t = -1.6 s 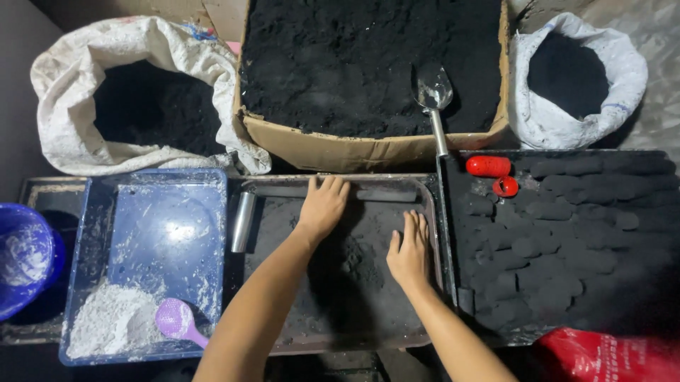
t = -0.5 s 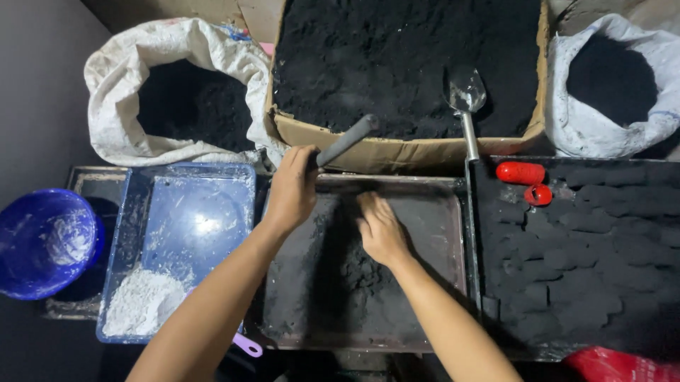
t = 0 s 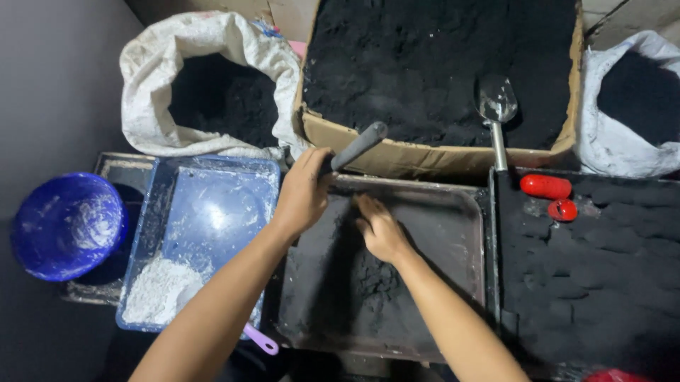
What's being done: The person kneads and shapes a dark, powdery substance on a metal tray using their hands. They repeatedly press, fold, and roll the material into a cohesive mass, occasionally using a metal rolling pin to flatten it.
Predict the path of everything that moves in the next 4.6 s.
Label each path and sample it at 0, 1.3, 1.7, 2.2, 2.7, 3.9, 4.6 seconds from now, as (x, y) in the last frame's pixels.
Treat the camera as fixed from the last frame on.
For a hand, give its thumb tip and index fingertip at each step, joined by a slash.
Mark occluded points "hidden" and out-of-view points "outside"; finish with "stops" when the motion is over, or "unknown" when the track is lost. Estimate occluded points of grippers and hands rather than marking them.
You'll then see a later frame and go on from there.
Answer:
long dark gray rod: (348, 153) (354, 162) (366, 156) (382, 186) (397, 204) (418, 206) (417, 209)
left hand: (334, 174)/(334, 154) (330, 180)/(337, 159) (345, 173)/(346, 155) (362, 205)/(378, 176) (399, 211)/(404, 202) (357, 221)/(354, 195) (379, 232)/(371, 202)
right hand: (359, 222)/(356, 201) (336, 253)/(328, 247) (342, 253)/(331, 236) (382, 244)/(389, 237) (406, 275)/(397, 267) (450, 238)/(458, 228) (445, 236)/(452, 224)

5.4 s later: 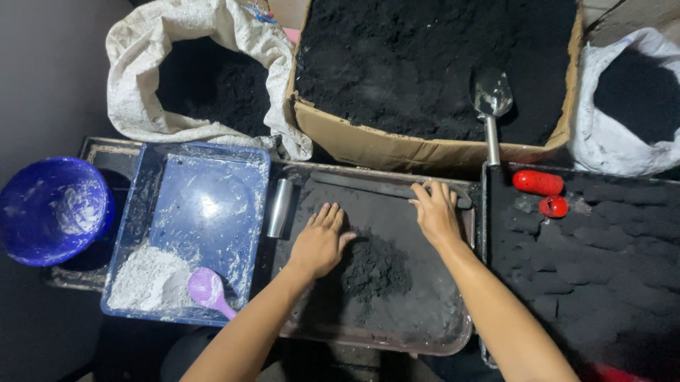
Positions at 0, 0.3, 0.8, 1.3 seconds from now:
left hand: (353, 235)/(341, 212) (331, 209)/(314, 184) (279, 198)/(282, 174) (278, 305)/(274, 282)
right hand: (413, 202)/(415, 189) (416, 203)/(416, 194) (347, 212)/(335, 202) (298, 206)/(298, 175)

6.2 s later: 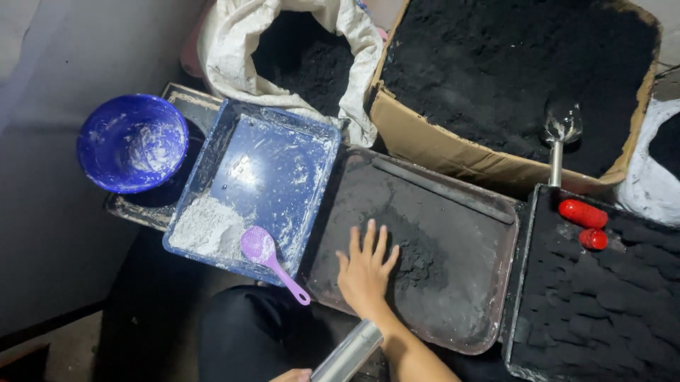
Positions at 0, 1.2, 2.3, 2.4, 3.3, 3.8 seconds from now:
shiny metal cylinder: hidden (331, 371) (334, 348) (331, 346) (359, 177) (345, 191)
right hand: (337, 255)/(349, 232) (325, 236)/(339, 214) (331, 219)/(340, 192) (330, 211)/(345, 187) (429, 329)/(441, 308) (433, 340)/(447, 317)

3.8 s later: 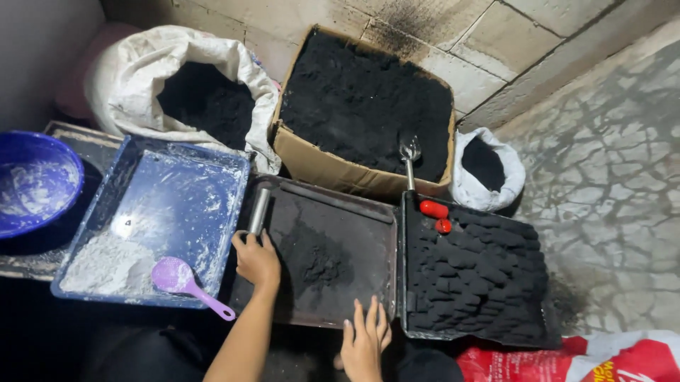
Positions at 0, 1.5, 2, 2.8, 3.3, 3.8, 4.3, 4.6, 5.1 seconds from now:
small mound of dark powder: (317, 265) (315, 264) (314, 261) (315, 255) (312, 252) (313, 256) (310, 252) (314, 248) (316, 246)
left hand: (263, 233)/(259, 241) (316, 292)/(313, 238) (312, 273)/(318, 240) (326, 276)/(315, 236) (307, 266)/(312, 247) (315, 274)/(311, 235) (306, 261)/(314, 237) (317, 279)/(307, 237) (327, 270)/(315, 233)
right hand: (347, 324)/(355, 303) (327, 273)/(339, 243) (318, 260)/(320, 243) (313, 254)/(323, 232) (323, 257)/(317, 243) (315, 267)/(317, 238) (318, 260)/(316, 242) (325, 262)/(327, 246) (316, 237)/(316, 230)

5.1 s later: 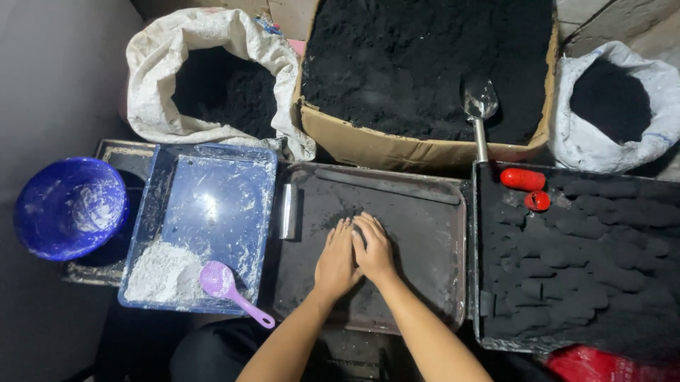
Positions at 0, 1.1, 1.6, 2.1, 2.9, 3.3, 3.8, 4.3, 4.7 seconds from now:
small mound of dark powder: (355, 240) (361, 246) (362, 235) (353, 252) (351, 244) (352, 253) (352, 249) (352, 254) (350, 243)
left hand: (369, 267)/(352, 226) (374, 251)/(364, 219) (365, 236)/(363, 222) (363, 311)/(321, 261) (355, 271)/(347, 234) (354, 280)/(347, 240) (343, 263)/(351, 235) (348, 293)/(337, 239) (357, 266)/(342, 233)
right hand: (353, 231)/(353, 222) (340, 278)/(358, 231) (347, 253)/(357, 229) (377, 276)/(387, 235) (357, 241)/(352, 238) (357, 261)/(354, 240) (366, 262)/(356, 243) (365, 264)/(363, 236) (345, 247)/(348, 236)

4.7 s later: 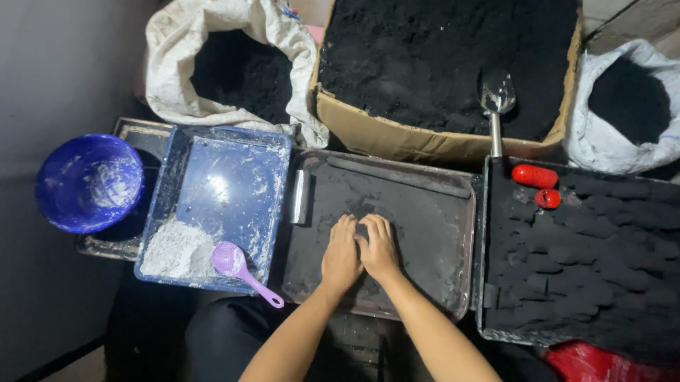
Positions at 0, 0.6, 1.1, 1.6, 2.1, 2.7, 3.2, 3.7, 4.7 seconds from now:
small mound of dark powder: (361, 231) (359, 236) (363, 236) (363, 240) (365, 231) (365, 243) (366, 236) (367, 234) (374, 243)
left hand: (366, 254)/(354, 221) (355, 261)/(356, 228) (359, 248)/(360, 226) (358, 265)/(354, 229) (369, 246)/(361, 221) (362, 270)/(363, 230) (362, 244)/(364, 227) (373, 277)/(353, 229) (376, 282)/(359, 235)
right hand: (356, 235)/(360, 224) (369, 249)/(364, 229) (375, 249)/(366, 226) (378, 252)/(366, 228) (368, 228)/(367, 223) (376, 254)/(368, 232) (381, 244)/(371, 226) (384, 247)/(387, 218) (384, 278)/(390, 239)

